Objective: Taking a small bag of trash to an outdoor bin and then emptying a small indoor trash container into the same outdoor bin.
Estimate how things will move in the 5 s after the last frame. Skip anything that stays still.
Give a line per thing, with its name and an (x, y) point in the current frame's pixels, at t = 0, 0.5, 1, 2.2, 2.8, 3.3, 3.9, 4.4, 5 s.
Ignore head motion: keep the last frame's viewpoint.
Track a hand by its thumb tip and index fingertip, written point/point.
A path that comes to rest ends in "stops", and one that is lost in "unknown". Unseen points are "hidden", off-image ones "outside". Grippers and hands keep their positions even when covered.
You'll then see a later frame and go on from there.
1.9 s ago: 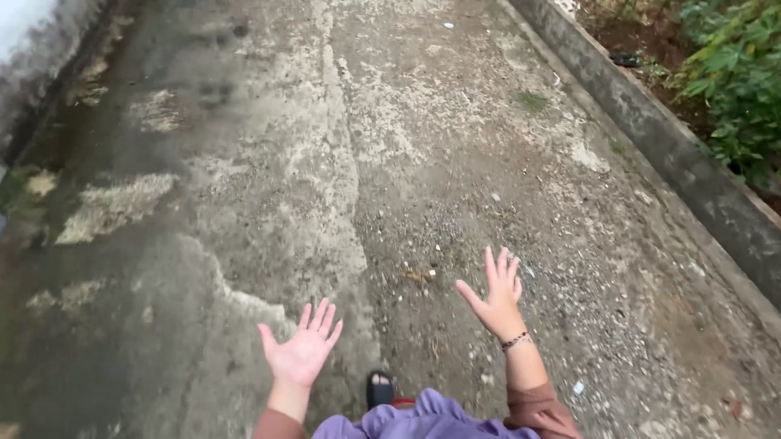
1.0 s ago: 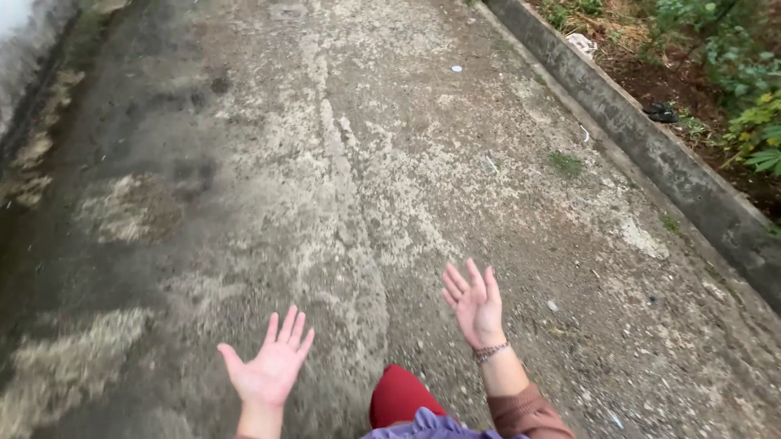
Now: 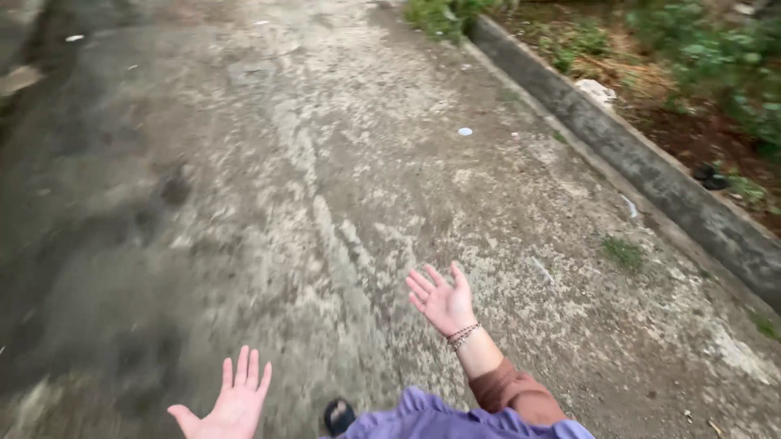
left hand: (165, 417)/(230, 364) (219, 177)/(265, 173) (185, 113)/(222, 109) outside outside outside outside outside outside
right hand: (453, 267)/(423, 267) (398, 152)/(378, 155) (324, 66)/(308, 76) outside outside outside outside outside outside

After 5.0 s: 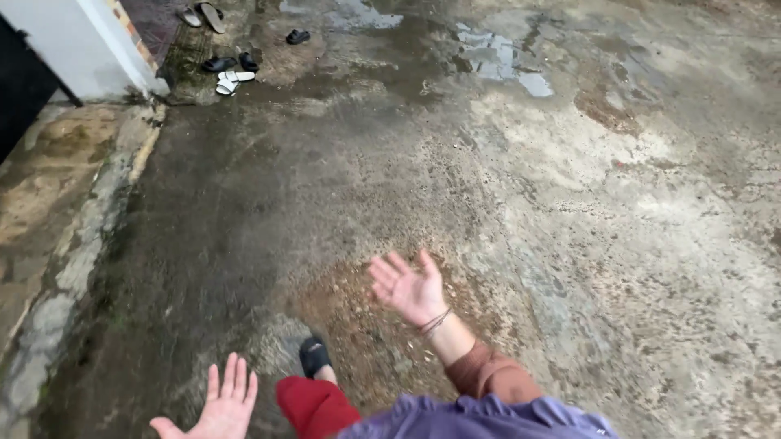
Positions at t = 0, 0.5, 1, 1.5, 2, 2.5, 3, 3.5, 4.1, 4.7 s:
left hand: (150, 416)/(221, 362) (209, 132)/(260, 133) (242, 43)/(279, 50) outside/(284, 5) outside outside outside outside outside outside
right hand: (426, 248)/(391, 249) (420, 128)/(397, 128) (399, 35)/(381, 39) outside outside outside outside outside outside outside

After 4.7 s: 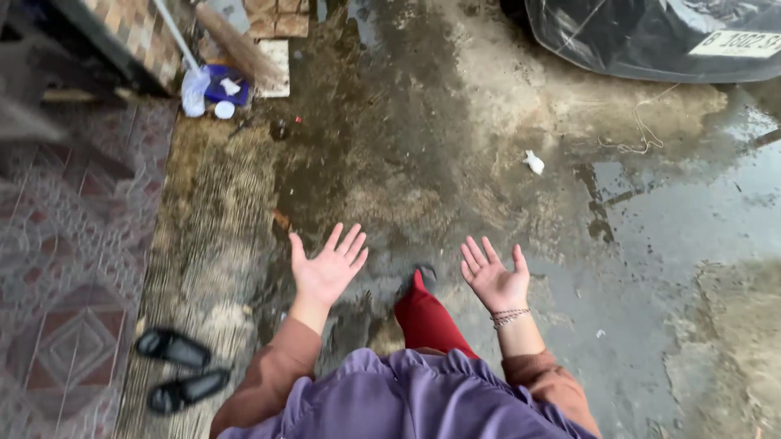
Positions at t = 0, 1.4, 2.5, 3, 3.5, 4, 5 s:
small gray plastic trash bin: hidden outside outside outside outside outside (392, 80)
left hand: (288, 231)/(339, 222) outside outside (223, 1)/outside outside/(245, 3) outside (404, 124)/(412, 123)
right hand: (518, 242)/(484, 232) outside outside (248, 2)/outside outside outside (389, 71)/(385, 75)

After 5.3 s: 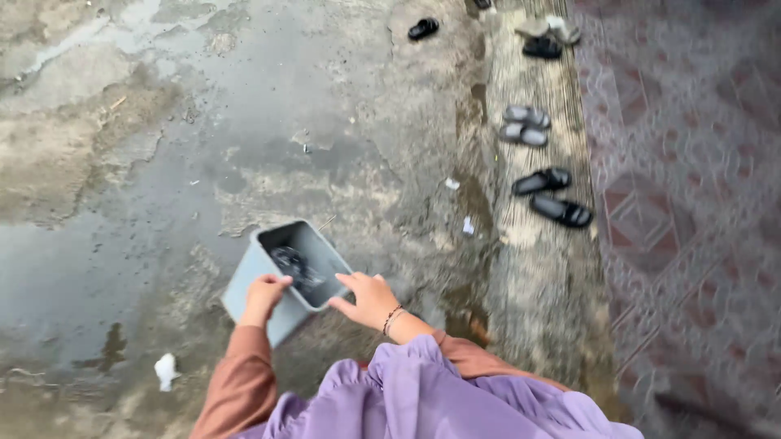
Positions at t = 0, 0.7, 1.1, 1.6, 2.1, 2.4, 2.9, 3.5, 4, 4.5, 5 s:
small gray plastic trash bin: (286, 278) (335, 40) outside outside outside outside outside outside outside outside outside
left hand: (291, 276)/(282, 286) (342, 60)/(332, 67) outside outside outside outside outside outside outside outside outside
right hand: (332, 302)/(338, 278) (418, 77)/(419, 74) outside outside outside outside outside outside outside outside outside

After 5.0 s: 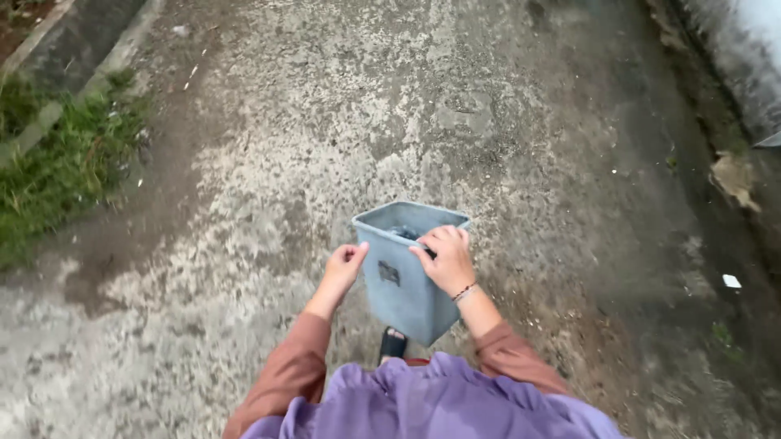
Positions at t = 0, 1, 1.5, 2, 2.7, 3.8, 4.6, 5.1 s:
small gray plastic trash bin: (409, 266) outside outside outside outside outside outside outside
left hand: (365, 243)/(363, 252) (369, 11)/(368, 23) outside outside outside outside outside outside
right hand: (412, 248)/(420, 245) outside outside outside outside outside outside outside

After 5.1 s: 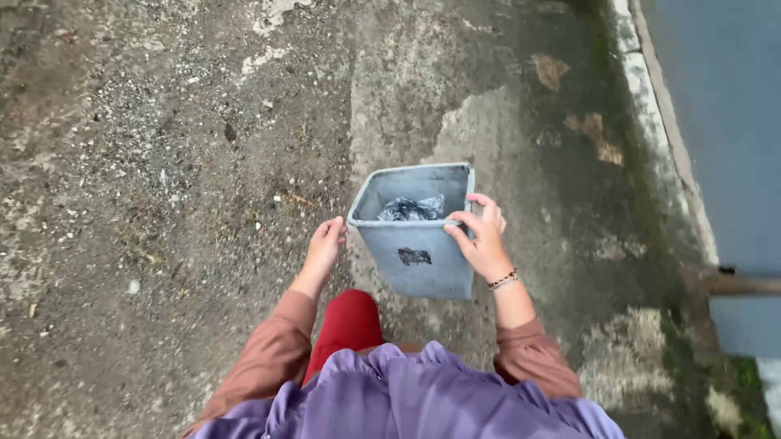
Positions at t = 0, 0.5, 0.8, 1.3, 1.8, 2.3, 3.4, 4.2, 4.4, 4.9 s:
small gray plastic trash bin: (416, 229) (437, 41) outside outside outside outside outside outside outside outside
left hand: (339, 221)/(345, 224) (369, 53)/(373, 62) outside outside outside outside outside outside outside outside
right hand: (447, 231)/(451, 223) (468, 37)/(473, 30) outside outside outside outside outside outside outside outside

